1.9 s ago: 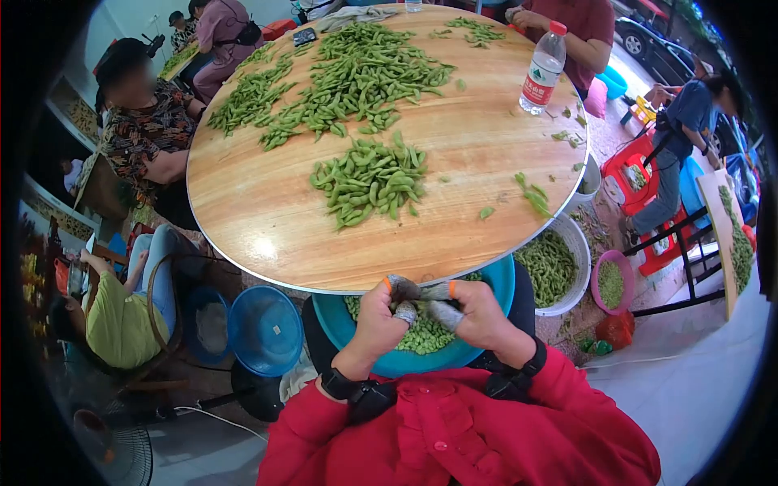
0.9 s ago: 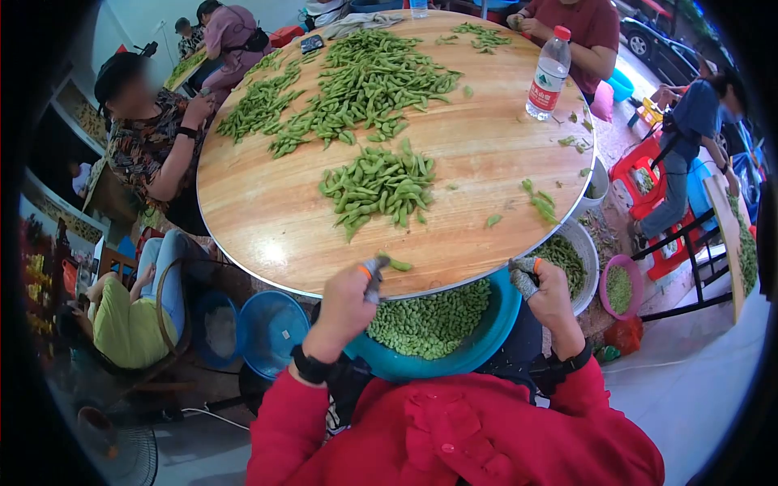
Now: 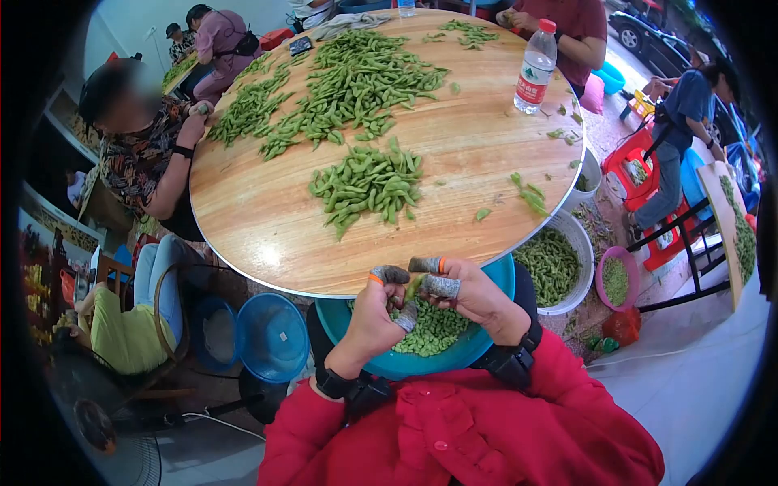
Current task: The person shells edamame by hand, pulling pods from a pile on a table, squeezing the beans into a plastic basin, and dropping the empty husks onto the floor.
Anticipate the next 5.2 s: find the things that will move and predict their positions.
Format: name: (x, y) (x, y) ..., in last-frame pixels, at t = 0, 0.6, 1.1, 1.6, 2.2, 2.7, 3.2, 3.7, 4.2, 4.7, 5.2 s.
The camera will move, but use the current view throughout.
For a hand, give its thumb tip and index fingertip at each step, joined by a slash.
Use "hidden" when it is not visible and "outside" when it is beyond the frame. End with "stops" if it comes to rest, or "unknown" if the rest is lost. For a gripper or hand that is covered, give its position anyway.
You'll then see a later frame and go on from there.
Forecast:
green edamame pod: (413, 287) (420, 289) (424, 292) (428, 291) (421, 292) (425, 287) (415, 298) (421, 302) (473, 296) hidden hidden
green edamame pod: hidden hidden hidden hidden hidden hidden hidden hidden hidden (393, 216) (419, 269)
left hand: (414, 306)/(401, 278) (420, 308)/(424, 300) (418, 316)/(411, 301) (409, 320)/(409, 313) (416, 305)/(417, 298) (414, 300)/(416, 295) (412, 308)/(417, 297) (422, 319)/(417, 308) (415, 317)/(415, 305) (394, 226)/(382, 222) (412, 277)/(413, 273)
right hand: (425, 279)/(416, 272) (425, 293)/(417, 280) (437, 298)/(426, 302) (435, 298)/(425, 299) (433, 297)/(427, 301) (431, 296)/(427, 299) (425, 305)/(418, 297) (435, 316)/(432, 312) (487, 302)/(486, 297) (514, 272)/(513, 263) (422, 271)/(414, 263)

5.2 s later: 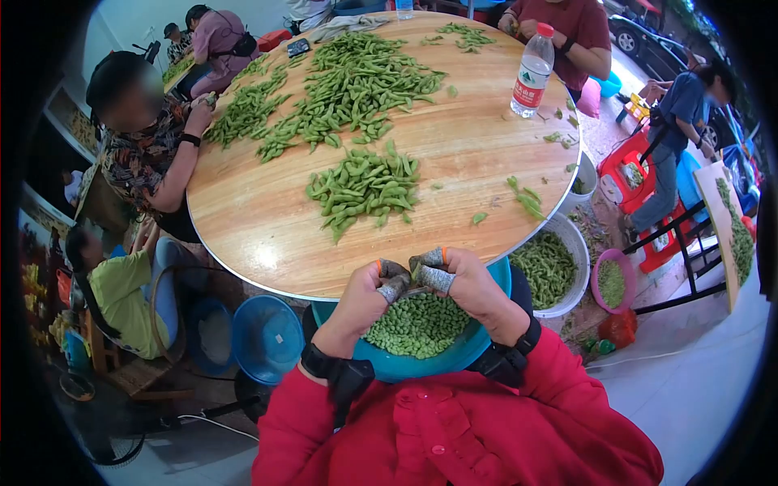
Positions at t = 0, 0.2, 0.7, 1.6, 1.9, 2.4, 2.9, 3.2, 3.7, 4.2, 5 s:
green edamame pod: (416, 272) (420, 283) (425, 297) (421, 302) (414, 308) (420, 316) hidden hidden hidden hidden hidden
green edamame pod: hidden hidden hidden hidden hidden hidden hidden hidden (349, 208) (418, 279) (430, 290)
left hand: (409, 281)/(410, 277) (412, 292)/(415, 289) (417, 301)/(418, 303) (408, 299)/(414, 314) (409, 307)/(416, 309) (414, 325)/(425, 309) (384, 208)/(380, 206) (388, 207)/(385, 206) (360, 208)/(359, 201) (404, 271)/(411, 273) (417, 294)/(416, 289)
right hand: (419, 274)/(411, 266) (426, 283)/(418, 282) (434, 294)/(429, 300) (431, 302)/(429, 305) (429, 314)/(420, 300) (440, 316)/(431, 306) (550, 284)/(549, 276) (521, 284)/(520, 274) (460, 287)/(459, 277) (439, 282)/(430, 274) (435, 295)/(429, 297)

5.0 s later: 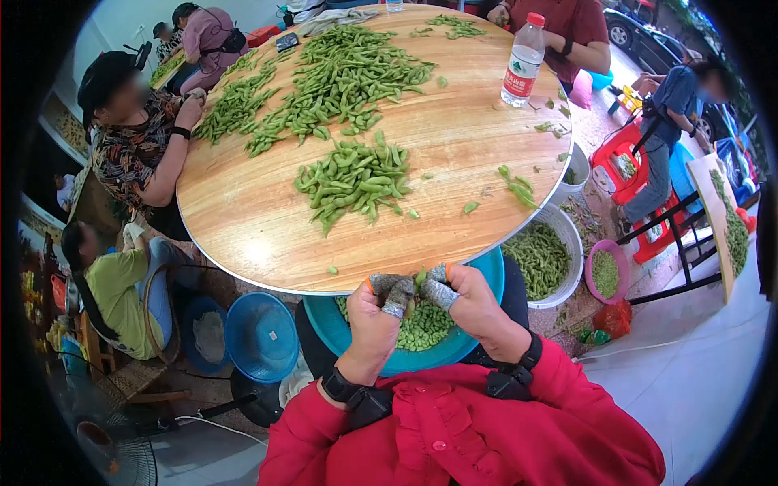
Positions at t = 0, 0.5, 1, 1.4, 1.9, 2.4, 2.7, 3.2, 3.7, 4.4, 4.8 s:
green edamame pod: (421, 281) (423, 282) (414, 289) (418, 288) (403, 295) (409, 292) (413, 291) (405, 290) (398, 296) (404, 299) hidden
small green edamame piece: (332, 270) (332, 270) (332, 270) (332, 270) (332, 270) (332, 270) (332, 270) (332, 270) (332, 270) (332, 270) (321, 257)
left hand: (408, 285)/(406, 280) (420, 299)/(411, 280) (399, 287)/(414, 296) (416, 299)/(413, 289) (389, 281)/(407, 293) (412, 304)/(412, 293) (403, 302)/(401, 292) (402, 290)/(403, 284) (392, 294)/(399, 288) (392, 304)/(402, 290) (328, 265)/(321, 254)
right hand: (427, 286)/(420, 288) (432, 282)/(425, 286) (431, 289)/(422, 294) (422, 294)/(419, 299) (419, 300)/(412, 290) (417, 300)/(410, 297) (422, 297)/(416, 290) (424, 299)/(422, 290) (425, 311)/(422, 303) (431, 304)/(435, 299) (560, 266)/(560, 258)

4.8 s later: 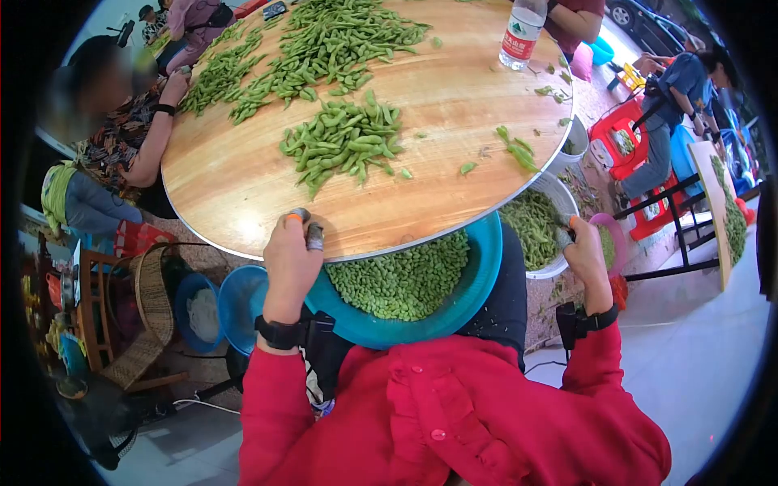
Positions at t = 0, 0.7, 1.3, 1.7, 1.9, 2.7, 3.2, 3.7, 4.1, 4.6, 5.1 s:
green edamame pod: hidden hidden (413, 274) (425, 284) (427, 287) (419, 282) (412, 287) (404, 280) (413, 280) (526, 243) hidden
left hand: (314, 230)/(307, 219) (421, 269)/(419, 265) (416, 270)/(416, 262) (414, 291)/(413, 280) (416, 294)/(412, 282) (410, 299)/(405, 286) (401, 281)/(404, 288) (398, 285)/(404, 273) (412, 284)/(409, 270) (393, 232)/(397, 213) (419, 252)/(416, 242)
right hand: (563, 234)/(562, 226) (532, 256)/(534, 251) (463, 269)/(459, 261) (434, 291)/(427, 294) (434, 295)/(429, 298) (427, 285)/(423, 286) (421, 286)/(421, 283) (418, 285)/(416, 278) (423, 286)/(420, 279) (548, 242)/(545, 234) (516, 213)/(514, 204)

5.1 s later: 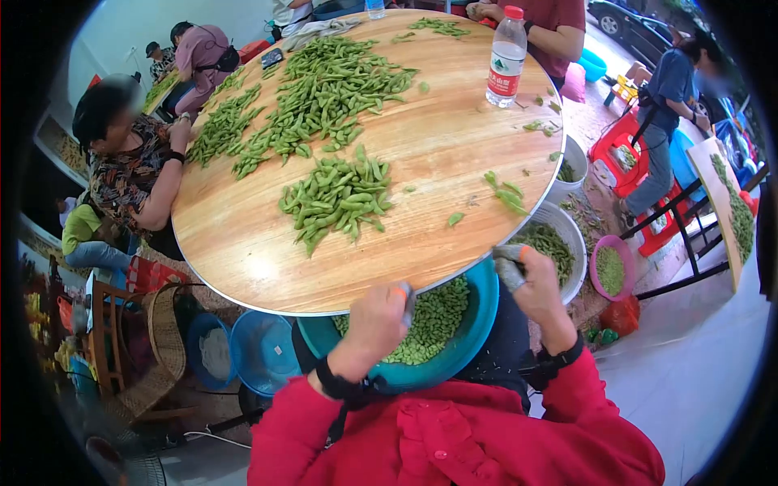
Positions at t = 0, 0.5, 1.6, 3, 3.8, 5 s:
green edamame pod: hidden (339, 236) (353, 276) (387, 321) (386, 324) (385, 312)
left hand: (409, 304)/(406, 295) (349, 249)/(345, 237) (352, 279)/(354, 271) (401, 325)/(402, 321) (397, 332)/(392, 315) (380, 307)/(379, 300)
right hand: (500, 263)/(499, 254) (509, 203)/(508, 195) (398, 290)/(385, 279) (410, 315)/(402, 312) (399, 326)/(387, 320) (403, 315)/(395, 303)

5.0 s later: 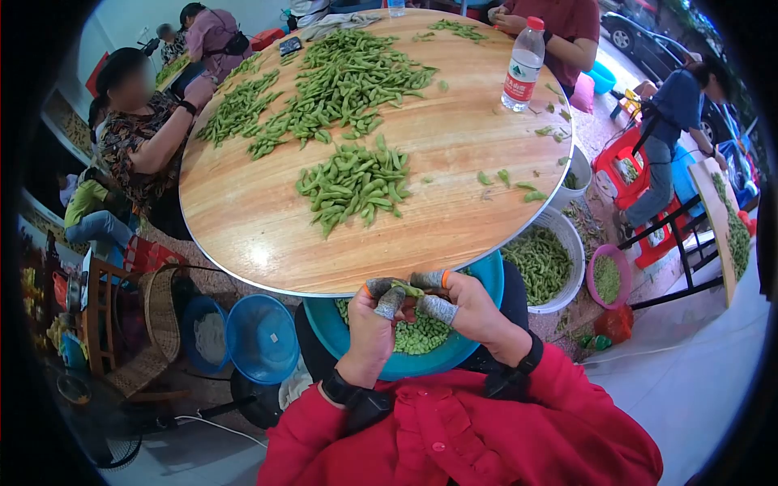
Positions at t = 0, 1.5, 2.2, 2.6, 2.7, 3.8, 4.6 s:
green edamame pod: (410, 289) (506, 210) stops
green edamame pod: hidden hidden (389, 259) (402, 271) (403, 272) (400, 292) (398, 288)
left hand: (399, 289)/(398, 282) (358, 236)/(347, 224) (381, 272)/(378, 270) (394, 286)/(390, 283) (395, 288)/(390, 284) (383, 284)/(393, 298) (397, 303)/(402, 291)
right hand: (422, 296)/(414, 285) (520, 214)/(521, 206) (408, 271)/(398, 268) (414, 278)/(410, 286) (414, 281)/(409, 287) (419, 293)/(404, 292) (412, 296)/(411, 295)

